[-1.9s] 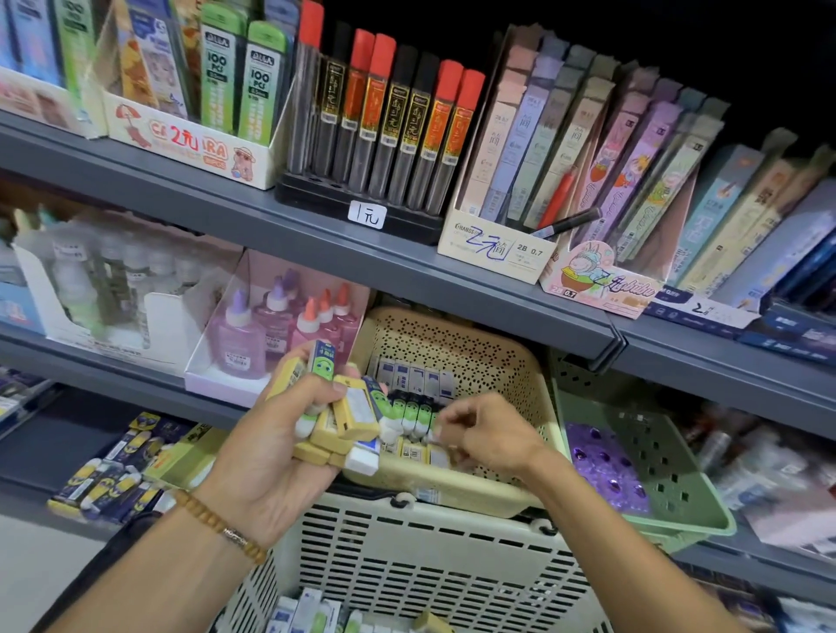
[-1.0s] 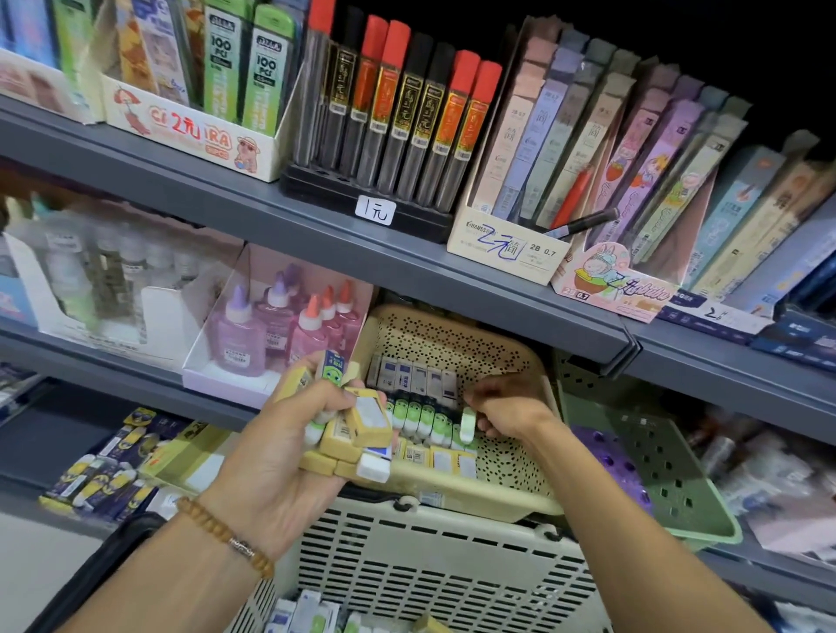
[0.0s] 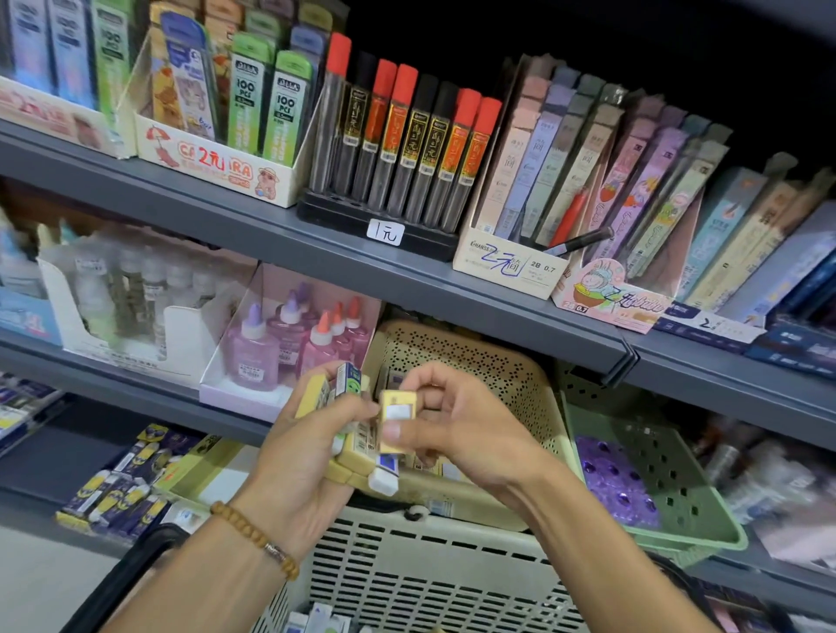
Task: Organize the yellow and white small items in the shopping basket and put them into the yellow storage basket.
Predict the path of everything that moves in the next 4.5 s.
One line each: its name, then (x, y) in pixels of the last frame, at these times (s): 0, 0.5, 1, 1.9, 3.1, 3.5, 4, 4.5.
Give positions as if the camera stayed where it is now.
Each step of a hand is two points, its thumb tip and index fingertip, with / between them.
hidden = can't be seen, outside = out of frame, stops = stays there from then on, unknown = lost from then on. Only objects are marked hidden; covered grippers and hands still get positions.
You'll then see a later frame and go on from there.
handful of mostly yellow erasers: (345, 424) (345, 427) (343, 420) (318, 426) (317, 404) (304, 404) (310, 408) (319, 403)
yellow eraser: (397, 420) (482, 415) (477, 456) (475, 474) stops
white and blue eraser: (385, 472) (381, 452) (380, 442) (420, 379) hidden (395, 379) stops
yellow eraser: hidden (357, 439) (351, 432) (333, 434) (350, 411) (410, 436) (399, 451) (400, 452)
yellow eraser: hidden hidden hidden (329, 460) (322, 440) (306, 429) (315, 430) (355, 422)
pair of green and white erasers: hidden hidden hidden hidden hidden (306, 391) (308, 396) (320, 406)
yellow eraser: (312, 397) (308, 392) (302, 387) (278, 395) (287, 379) (274, 372) hidden hidden
left hand: (387, 418)/(377, 365) (375, 407)/(359, 358) (369, 400)/(355, 358) (351, 387)/(326, 375) (350, 362)/(336, 347) (326, 354)/(315, 355) (317, 350)/(322, 364) (335, 362)/(339, 370)
right hand: (380, 442)/(395, 404) (489, 408)/(488, 401) (480, 439)/(473, 439) (423, 370)/(424, 357) (346, 451)/(367, 418) (408, 463)/(400, 422) (395, 444)/(394, 437) (344, 458)/(350, 423)

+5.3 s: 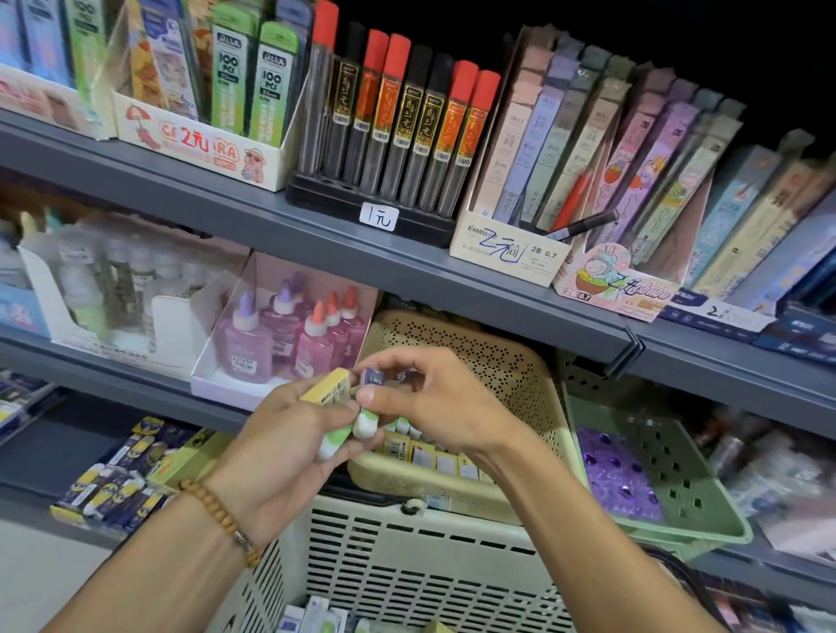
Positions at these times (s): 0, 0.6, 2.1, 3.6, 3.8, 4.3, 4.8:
handful of mostly yellow erasers: (334, 411) (345, 393) hidden hidden hidden hidden hidden
pair of green and white erasers: (353, 420) (367, 427) (382, 404) stops
yellow eraser: (327, 389) (340, 378) (455, 429) hidden hidden hidden hidden
left hand: (361, 405)/(371, 378) (381, 379)/(400, 365) (357, 394)/(366, 388) outside/(329, 593) outside/(316, 601) outside/(331, 621) outside
right hand: (358, 396)/(356, 379) (371, 388)/(369, 396) (457, 414)/(451, 417) outside outside outside outside

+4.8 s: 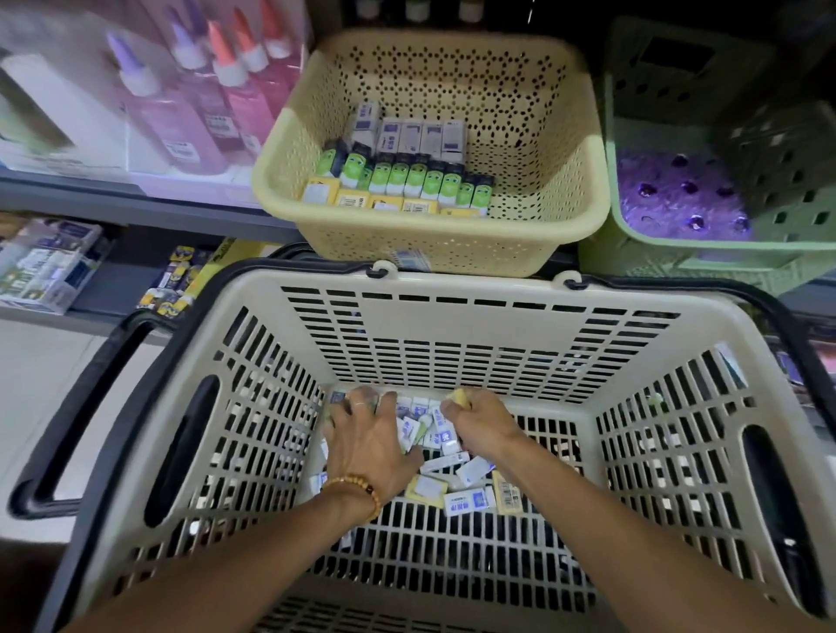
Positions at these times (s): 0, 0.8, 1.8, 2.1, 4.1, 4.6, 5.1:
handful of mostly white erasers: (402, 428) (381, 399) (73, 124) (148, 138) hidden hidden (161, 195)
white and blue eraser: hidden (424, 435) (402, 112) (378, 110) (374, 117) stops
pair of green and white erasers: hidden hidden hidden hidden (296, 20) (259, 84) (271, 94)
yellow eraser: (458, 397) (443, 422) (92, 30) (165, 87) hidden hidden (181, 129)
left hand: (421, 444)/(392, 396) (404, 416)/(388, 377) (12, 37)/(196, 45) (131, 77)/(211, 66) unknown
right hand: (443, 402)/(446, 417) (422, 435)/(429, 432) (426, 93)/(415, 96) (389, 90)/(388, 95) (420, 87)/(419, 81) (378, 138)/(371, 133) (414, 130)/(428, 115)

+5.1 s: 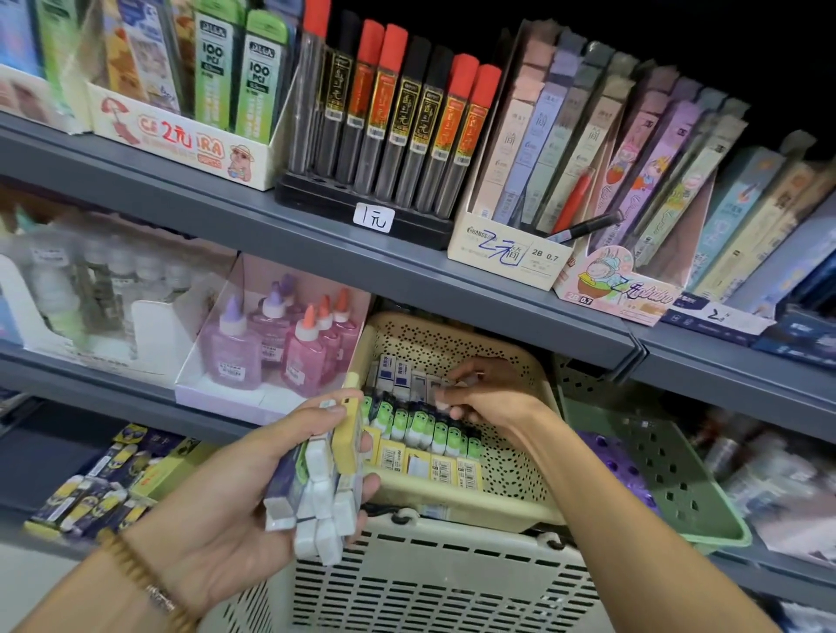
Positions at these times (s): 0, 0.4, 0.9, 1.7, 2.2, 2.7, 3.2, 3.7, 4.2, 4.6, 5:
handful of mostly white erasers: (317, 483) (317, 482) (316, 475) (285, 455) (293, 445) (305, 449) (298, 445) (291, 451) (297, 441) (297, 429) (299, 433)
pair of green and white erasers: (419, 427) (424, 431) (401, 423) (401, 423) (401, 423) (401, 423) (401, 423) (401, 423) (401, 423) hidden hidden
yellow eraser: (346, 435) (346, 431) (342, 425) (439, 410) hidden hidden hidden hidden hidden hidden hidden
white and blue eraser: hidden hidden hidden hidden hidden (365, 423) (429, 374) (438, 381) (421, 376) stops
white and blue eraser: hidden hidden hidden hidden hidden hidden hidden hidden hidden (330, 448) (364, 408)
left hand: (422, 419)/(401, 391) (345, 404)/(367, 389) (338, 400)/(369, 379) (310, 382)/(343, 389) (295, 369)/(331, 371) (329, 377)/(378, 396) (320, 382)/(342, 382) (313, 390)/(338, 389) (310, 381)/(336, 376) (304, 372)/(316, 368) (323, 378)/(336, 374)
right hand: (436, 397)/(444, 384) (436, 420)/(432, 407) (411, 381)/(404, 383) (444, 401)/(443, 395) (334, 412)/(335, 386) (307, 469)/(314, 409) (411, 400)/(425, 368) (438, 384)/(431, 363) (411, 372)/(413, 355) (320, 469)/(334, 433) (358, 426)/(355, 396)

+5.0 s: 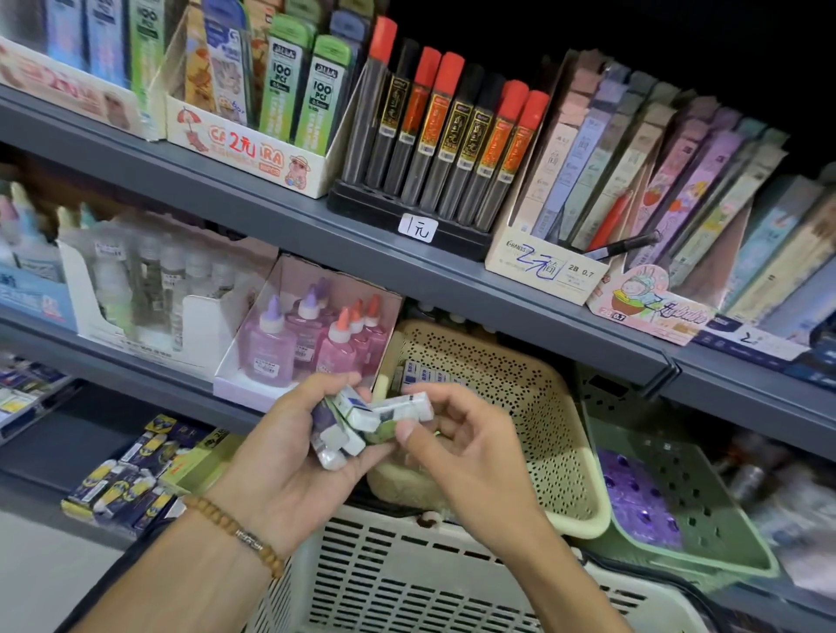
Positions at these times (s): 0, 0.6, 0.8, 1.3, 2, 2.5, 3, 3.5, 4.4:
handful of mostly white erasers: (340, 428) (360, 438) (353, 431) (355, 433) (364, 442) (368, 445) (362, 455) (345, 431) (350, 424)
white and blue eraser: (401, 409) (490, 389) (494, 397) (486, 398) (473, 401) hidden hidden hidden hidden
green and white eraser: (381, 431) (405, 438) (402, 430) (405, 424) (494, 423) (475, 415) hidden hidden hidden
white and blue eraser: hidden hidden hidden hidden hidden (381, 434) (433, 404) (438, 364) hidden
green and white eraser: hidden hidden hidden hidden (367, 448) (367, 449) (363, 451) (363, 424) (464, 365)
left hand: (365, 376)/(374, 374) (377, 387)/(380, 391) (372, 377)/(375, 375) (372, 377)/(371, 379) (391, 390)/(392, 387) (388, 380)/(399, 391) (401, 388)/(417, 403) (384, 393)/(384, 396) (396, 399)/(397, 404)
right hand: (394, 425)/(393, 397) (505, 380)/(505, 376) (504, 379)/(498, 378) (438, 355)/(421, 395) (496, 420)/(505, 427) (470, 387)/(465, 400) (423, 384)/(435, 375) (446, 345)/(442, 345) (467, 345)/(457, 344)

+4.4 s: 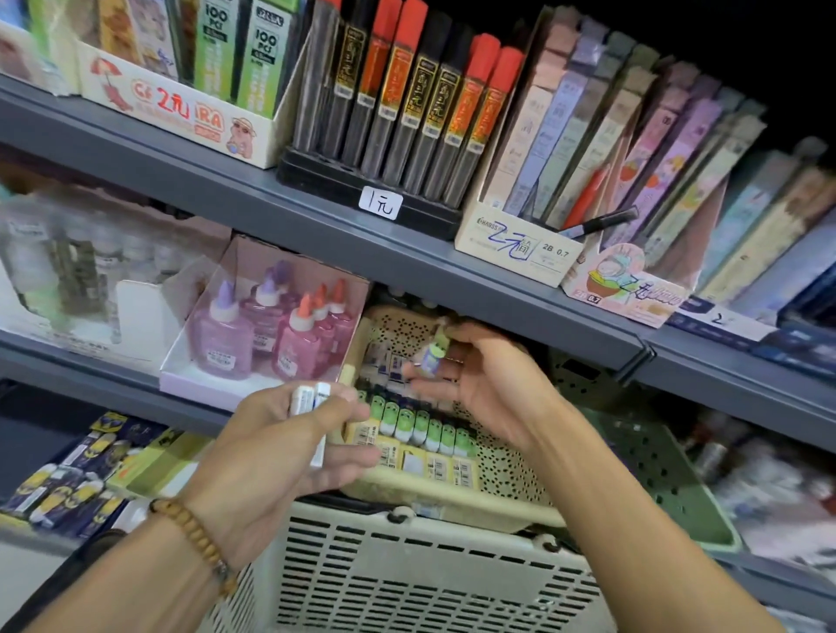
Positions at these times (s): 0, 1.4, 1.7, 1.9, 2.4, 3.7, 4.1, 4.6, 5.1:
handful of mostly white erasers: (310, 420) (320, 443) hidden hidden hidden hidden hidden hidden hidden
white and blue eraser: (320, 420) (361, 417) (392, 410) (392, 418) (413, 413) hidden hidden hidden hidden
white and blue eraser: (302, 407) (320, 443) (303, 417) (323, 420) (393, 394) hidden hidden hidden hidden
left hand: (359, 391)/(362, 396) (354, 401)/(370, 391) (339, 382)/(353, 387) (336, 409)/(348, 398) (382, 417)/(378, 399) (407, 586)/(411, 554) outside/(336, 622) outside outside
right hand: (437, 331)/(427, 330) (370, 390)/(363, 388) (394, 380)/(378, 375) (394, 387)/(380, 385) (409, 381)/(406, 386) (515, 513)/(504, 521) outside outside outside

